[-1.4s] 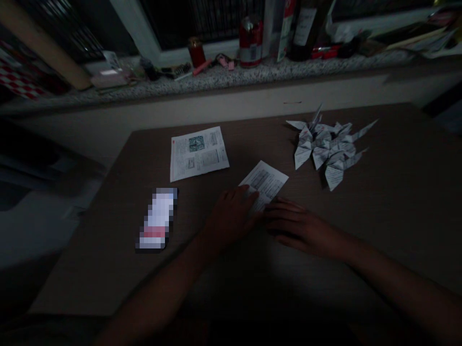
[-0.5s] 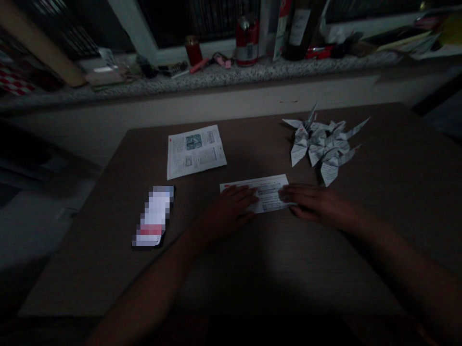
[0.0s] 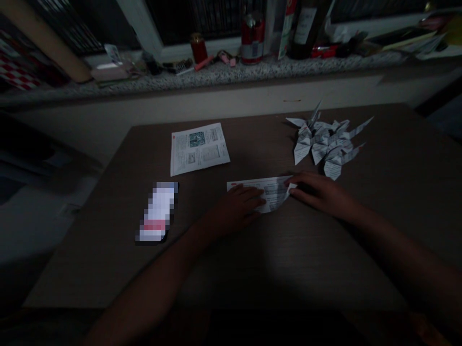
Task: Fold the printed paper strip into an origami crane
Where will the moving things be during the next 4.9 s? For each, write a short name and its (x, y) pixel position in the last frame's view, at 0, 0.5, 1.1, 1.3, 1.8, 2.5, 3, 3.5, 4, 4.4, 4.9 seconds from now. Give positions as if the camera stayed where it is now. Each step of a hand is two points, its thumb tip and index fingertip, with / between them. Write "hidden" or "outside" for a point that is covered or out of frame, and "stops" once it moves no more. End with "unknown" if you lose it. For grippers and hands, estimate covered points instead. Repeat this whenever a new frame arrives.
left hand: (259, 215)/(266, 205) (258, 215)/(266, 206) (256, 216)/(265, 207) (257, 217)/(266, 206) (256, 219)/(266, 204) (256, 219)/(269, 209) (259, 225)/(269, 211) stops
right hand: (291, 192)/(286, 187) (270, 182)/(267, 181) stops

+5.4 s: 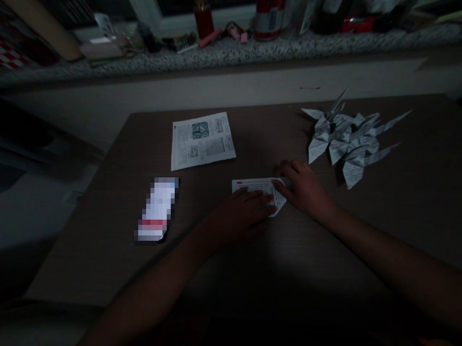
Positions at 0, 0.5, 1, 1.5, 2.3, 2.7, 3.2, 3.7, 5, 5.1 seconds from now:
left hand: (265, 227)/(276, 212) (265, 232)/(277, 217) (264, 231)/(275, 219) (264, 232)/(278, 214) (265, 234)/(278, 215) (264, 233)/(276, 223) (266, 235)/(278, 214) (265, 225)/(271, 196) (268, 225)/(275, 206) (268, 226)/(276, 208)

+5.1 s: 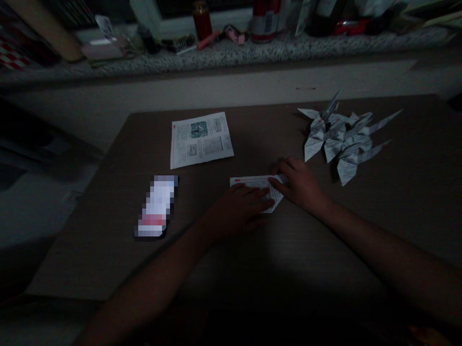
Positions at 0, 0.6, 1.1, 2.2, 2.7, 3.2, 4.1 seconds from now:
left hand: (265, 222)/(273, 205) (264, 230)/(275, 215) (263, 227)/(274, 211) (271, 233)/(281, 210) (272, 235)/(280, 212) (272, 236)/(280, 212) (274, 239)/(281, 212)
right hand: (272, 179)/(273, 176) (271, 179)/(272, 176) (277, 191)/(272, 180) (286, 209)/(279, 204) (281, 194)/(281, 197) (279, 167)/(279, 170) (278, 193)/(268, 181)

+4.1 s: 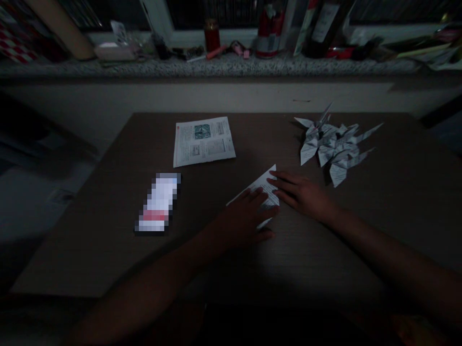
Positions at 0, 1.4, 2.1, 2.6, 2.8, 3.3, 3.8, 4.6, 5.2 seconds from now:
folded printed paper strip: (265, 189) (265, 193) (266, 192) (267, 191) (268, 194) (272, 193) (273, 195) stops
left hand: (273, 236)/(279, 210) (264, 213)/(267, 192) (264, 212)/(267, 194) (269, 222)/(275, 202) (273, 226)/(277, 203) (277, 230)/(277, 202) (281, 231)/(280, 205) (282, 236)/(285, 212) (281, 234)/(285, 212)
right hand: (276, 193)/(267, 182) (275, 201)/(268, 189) (275, 201)/(267, 189) (278, 200)/(266, 188) (280, 200)/(268, 190) (286, 200)/(286, 201) (286, 204)/(277, 193) (286, 199)/(281, 191) (285, 202)/(287, 202)

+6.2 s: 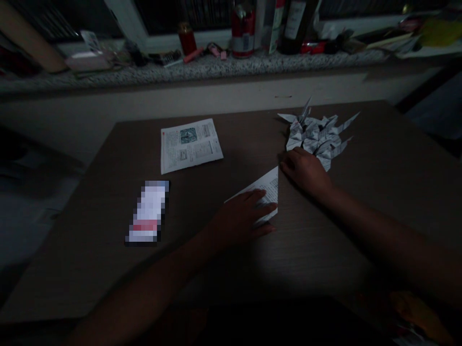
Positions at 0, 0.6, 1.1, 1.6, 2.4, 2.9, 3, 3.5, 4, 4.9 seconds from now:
left hand: (272, 230)/(276, 208) (272, 231)/(276, 207) (271, 231)/(275, 208) (271, 232)/(275, 208) (268, 230)/(274, 210) (267, 229)/(273, 205) (267, 229)/(273, 204) (268, 226)/(273, 201) (269, 223)/(272, 197) (268, 219)/(272, 198)
right hand: (282, 163)/(281, 164) (275, 207)/(263, 182) (277, 181)/(274, 156) (274, 202)/(259, 183) (276, 188)/(265, 168) (274, 200)/(261, 186) (274, 200)/(261, 186) (274, 200)/(260, 186) (271, 214)/(263, 183) (290, 206)/(288, 176)

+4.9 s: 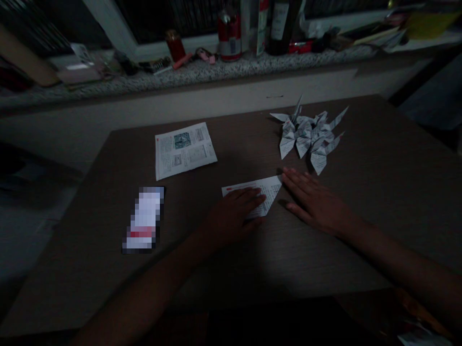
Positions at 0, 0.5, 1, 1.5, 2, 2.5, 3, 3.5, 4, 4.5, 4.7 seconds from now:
folded printed paper strip: (262, 191) (261, 191) (261, 189) (262, 188) (261, 191) (257, 192) (245, 186) (245, 186) (259, 180) (257, 178) (260, 183)
left hand: (263, 220)/(267, 199) (261, 218)/(267, 199) (261, 218)/(268, 198) (262, 220)/(268, 198) (261, 222)/(266, 197) (257, 222)/(264, 207) (251, 211)/(251, 200) (252, 209)/(250, 202) (243, 196)/(246, 194) (236, 183)/(237, 186) (238, 184)/(234, 186)
right hand: (286, 206)/(281, 176) (286, 208)/(268, 193) (285, 196)/(272, 180) (282, 187)/(280, 167) (274, 204)/(263, 181) (271, 206)/(262, 184) (277, 202)/(267, 192) (277, 200)/(269, 198) (280, 199)/(273, 174) (286, 185)/(286, 179) (286, 181)/(283, 174)

